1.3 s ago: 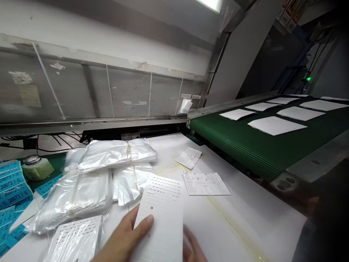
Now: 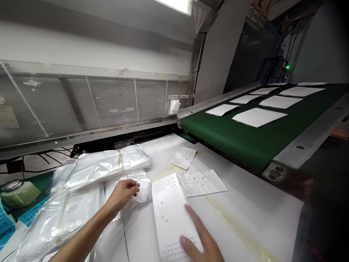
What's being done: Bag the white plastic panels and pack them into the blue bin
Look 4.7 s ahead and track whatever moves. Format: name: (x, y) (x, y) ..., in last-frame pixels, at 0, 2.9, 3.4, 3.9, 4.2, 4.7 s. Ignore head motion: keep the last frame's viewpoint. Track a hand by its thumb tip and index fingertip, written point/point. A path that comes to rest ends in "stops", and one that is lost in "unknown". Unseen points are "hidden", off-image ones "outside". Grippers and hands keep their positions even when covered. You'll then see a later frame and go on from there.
white slotted panel pair: (173, 218) (149, 243) (142, 249) (151, 245) (148, 230) (149, 230)
clear plastic bag: (136, 189) (139, 227) (138, 231) (150, 216) (148, 211) (150, 202)
left hand: (139, 185)/(140, 189) (118, 224)/(124, 202) (128, 222)/(141, 215) (139, 240)/(142, 230) (135, 219)/(142, 205) (140, 234)/(144, 217)

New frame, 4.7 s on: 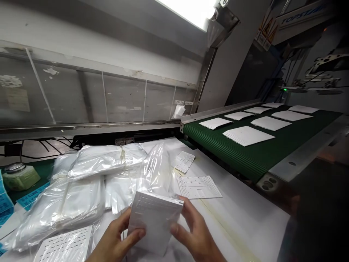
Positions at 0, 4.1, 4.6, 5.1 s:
white slotted panel pair: (154, 222) hidden hidden (29, 257)
clear plastic bag: (155, 196) hidden hidden (27, 256)
white ribbed plastic panel: (248, 135) (165, 200) (128, 216) (70, 240)
white slotted plastic panel: (215, 123) (215, 123) (203, 125) (169, 141)
right hand: (169, 221)/(166, 203) (211, 200)/(207, 190) (208, 119)/(209, 120) (188, 134)/(187, 128)

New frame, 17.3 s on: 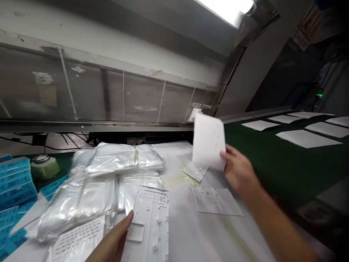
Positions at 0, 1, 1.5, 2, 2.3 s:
white slotted plastic panel: (209, 142) (181, 231) (202, 257) (203, 251) (204, 247)
left hand: (134, 207)/(144, 212) (180, 255)/(175, 212) outside/(190, 242) (171, 206)/(171, 206) (165, 197)/(159, 198)
right hand: (222, 151)/(220, 144) (194, 238)/(196, 204) outside/(218, 239) unknown

